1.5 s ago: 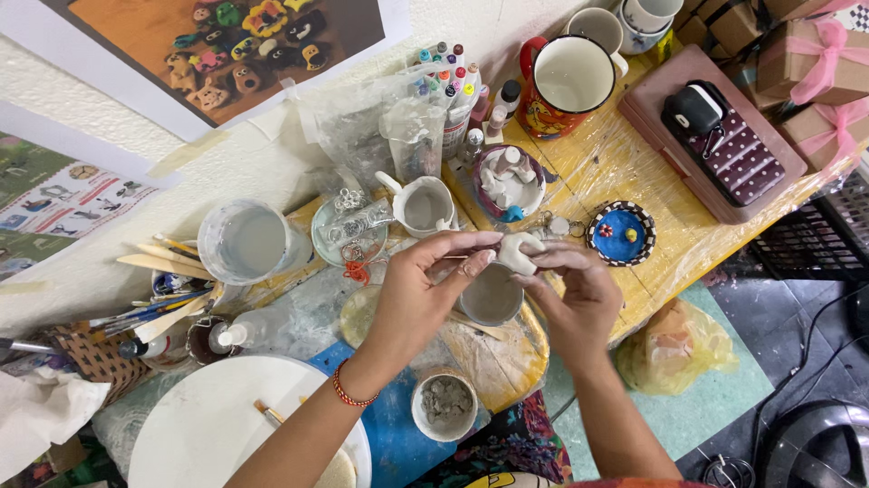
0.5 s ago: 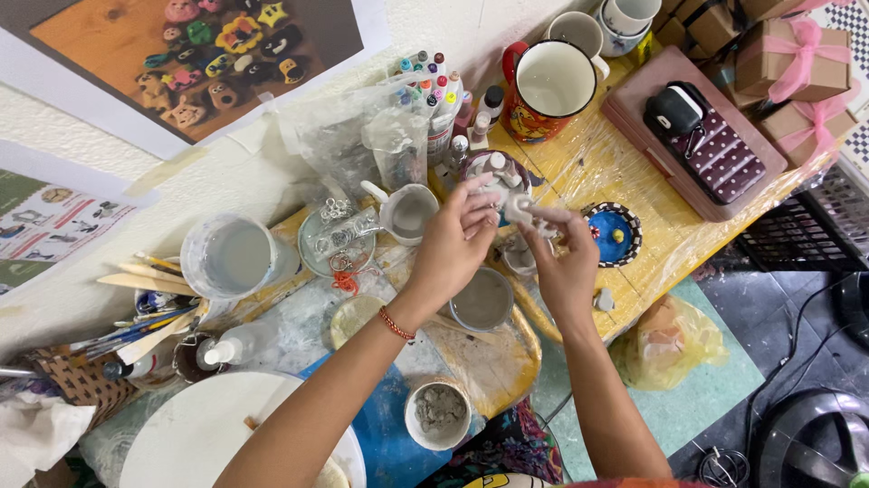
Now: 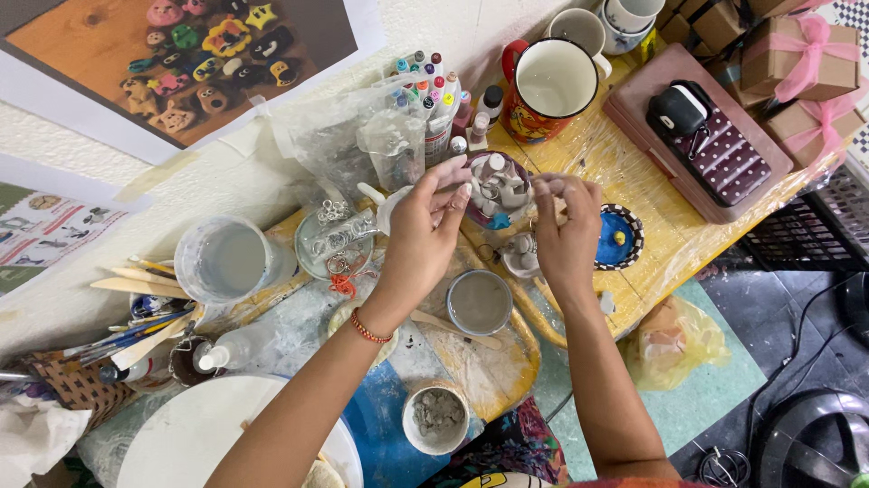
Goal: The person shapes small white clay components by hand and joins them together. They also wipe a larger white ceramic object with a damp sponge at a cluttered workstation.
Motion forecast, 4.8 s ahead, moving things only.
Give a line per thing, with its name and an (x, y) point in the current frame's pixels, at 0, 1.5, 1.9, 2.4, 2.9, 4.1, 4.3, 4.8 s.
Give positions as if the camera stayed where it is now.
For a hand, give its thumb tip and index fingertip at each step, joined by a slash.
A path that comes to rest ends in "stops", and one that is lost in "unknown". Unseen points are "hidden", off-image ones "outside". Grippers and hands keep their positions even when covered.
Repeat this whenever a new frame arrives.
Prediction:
small white clay cylinder: hidden (500, 245) (470, 335) (453, 398) (459, 444) (449, 427) stops
left hand: (468, 192)/(465, 159) (477, 268)/(478, 236) (421, 371)/(424, 346) (415, 438)/(408, 406) (427, 483)/(418, 450) (421, 470)/(416, 435) (419, 468)/(409, 441) (415, 466)/(410, 431)
right hand: (537, 186)/(535, 187) (524, 254)/(505, 238) (477, 346)/(474, 324) (460, 410)/(455, 386) (462, 460)/(460, 434) (460, 433)/(450, 420) (461, 441)/(452, 425) (462, 433)/(449, 417)

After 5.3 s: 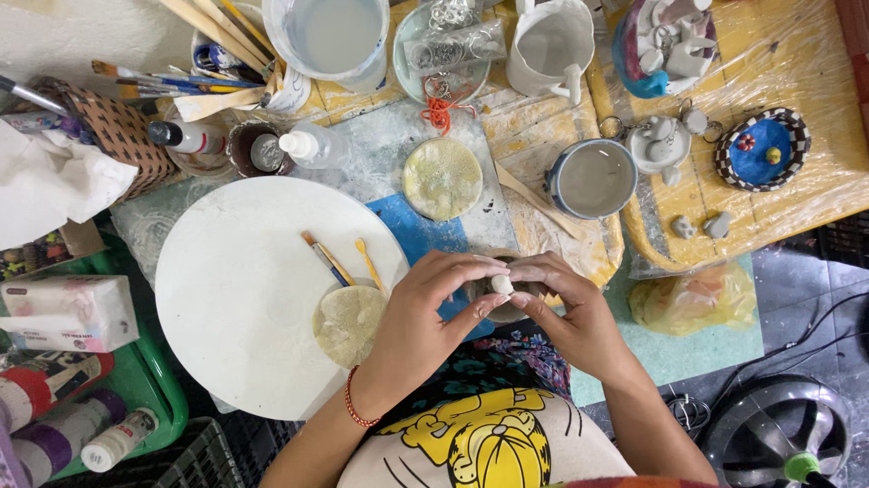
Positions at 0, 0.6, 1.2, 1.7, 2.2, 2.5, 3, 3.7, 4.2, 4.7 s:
white sculpted ceramic mug: (550, 49) (550, 49) (550, 49) (564, 60) (561, 59) (587, 109) (509, 173) (372, 355) (199, 436) (264, 447)
round yellowish sponge: (352, 325) (352, 325) (352, 325) (352, 325) (352, 325) (352, 325) (352, 325) (357, 343) (360, 354) (445, 429)
left hand: (498, 302)/(499, 268) (480, 309)/(491, 269) (521, 193)/(522, 134) (518, 99)/(536, 69) (546, 92)/(535, 89) (561, 162)/(554, 113) (468, 277)/(349, 149) (400, 414)/(390, 324) (255, 455)/(196, 349) outside/(269, 365)
right hand: (516, 300)/(508, 276) (525, 292)/(515, 254) (560, 134)/(613, 70) (578, 123)/(608, 64) (607, 133)/(642, 73) (576, 213)/(667, 34) (527, 239)/(545, 103) (479, 440)/(447, 256) (373, 378)/(409, 335) (450, 443)/(452, 411)

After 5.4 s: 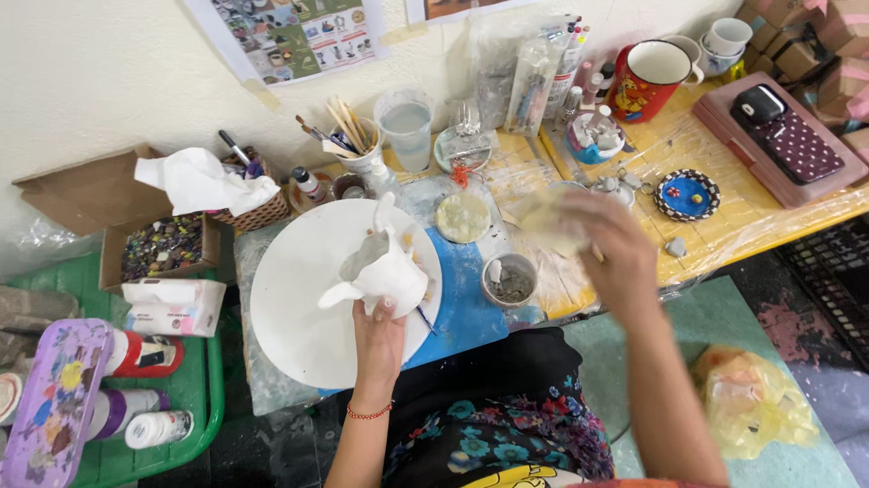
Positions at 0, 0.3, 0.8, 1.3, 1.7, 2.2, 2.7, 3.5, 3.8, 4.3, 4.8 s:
white sculpted ceramic mug: (386, 274) (395, 270) (410, 255) (408, 251) (406, 252) (402, 254) (392, 264) (392, 266) (394, 266) (392, 267) (400, 278)
round yellowish sponge: (547, 221) (579, 196) (579, 193) (583, 195) (579, 195) (595, 192) (559, 243) (574, 206) (564, 204) (593, 218) (468, 269)
left hand: (388, 299)/(378, 263) (404, 293)/(389, 257) (423, 271)/(410, 256) (420, 270)/(405, 254) (418, 269)/(405, 253) (419, 273)/(401, 249) (401, 283)/(388, 262) (401, 285)/(385, 263) (404, 284)/(389, 266) (386, 285)/(376, 260) (380, 298)/(385, 271)
right hand: (580, 245)/(563, 224) (597, 207)/(581, 194) (601, 206)/(581, 196) (589, 202)/(583, 206) (589, 203)/(578, 201) (611, 205)/(602, 189) (564, 253)/(541, 209) (561, 210)/(558, 199) (554, 210)/(555, 202) (615, 186)/(586, 185) (458, 289)/(456, 265)

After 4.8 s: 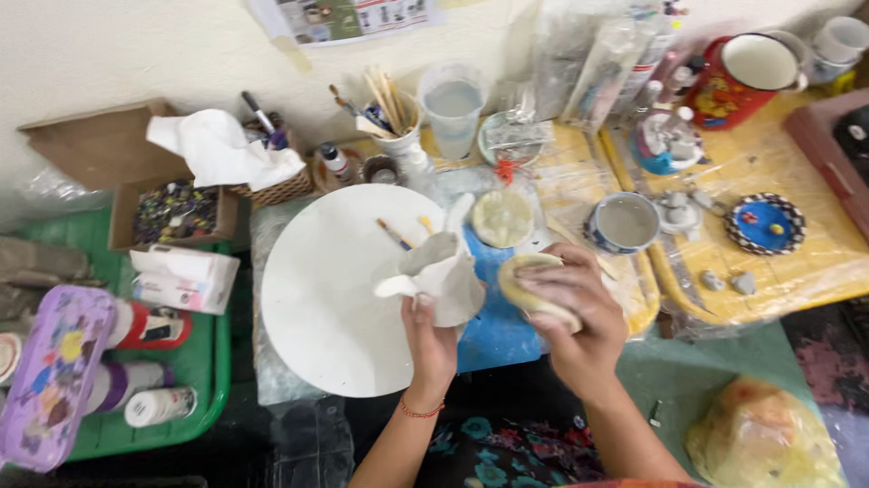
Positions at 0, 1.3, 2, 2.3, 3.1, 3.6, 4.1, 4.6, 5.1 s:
white sculpted ceramic mug: (444, 278) (388, 280) (387, 286) (394, 285) (403, 299) (415, 294) (397, 296) (366, 304) (367, 294)
round yellowish sponge: (538, 289) (467, 267) (441, 263) stops
thin curved white clay strip: hidden hidden hidden hidden (522, 319) (499, 342) (501, 344) (431, 322) (434, 318)
left hand: (422, 300)/(427, 267) (415, 297)/(343, 257) (414, 296)/(340, 259) (401, 309)/(345, 260) (426, 325)/(351, 313) (443, 327)/(371, 268) (397, 323)/(375, 282) (402, 318)/(334, 287) (396, 314)/(355, 281)
right hand: (524, 311)/(525, 283) (458, 281)/(461, 247) (419, 341)/(434, 306) (408, 328)/(408, 305) (538, 326)/(522, 319) (517, 343)/(490, 342) (514, 354)/(505, 354) (440, 340)/(437, 319) (564, 286)/(568, 275)

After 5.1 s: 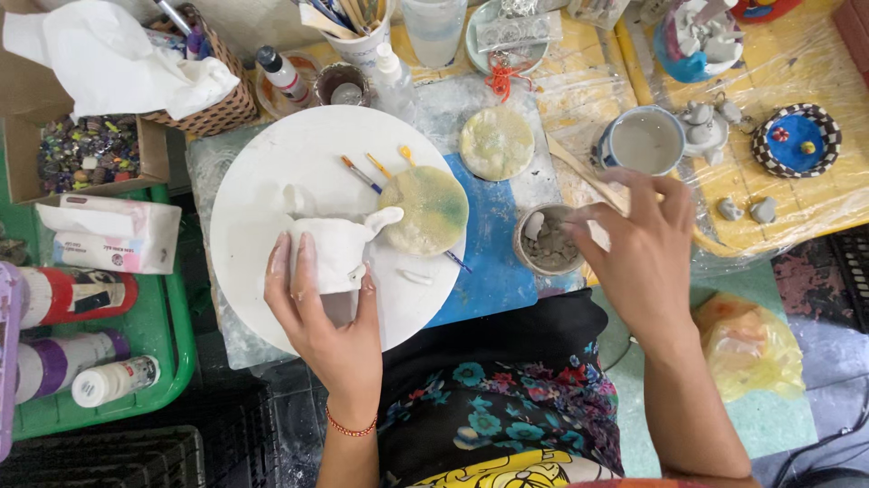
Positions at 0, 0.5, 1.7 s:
right hand: (567, 231)/(573, 217) (546, 239)/(549, 218) (583, 179)/(590, 163)

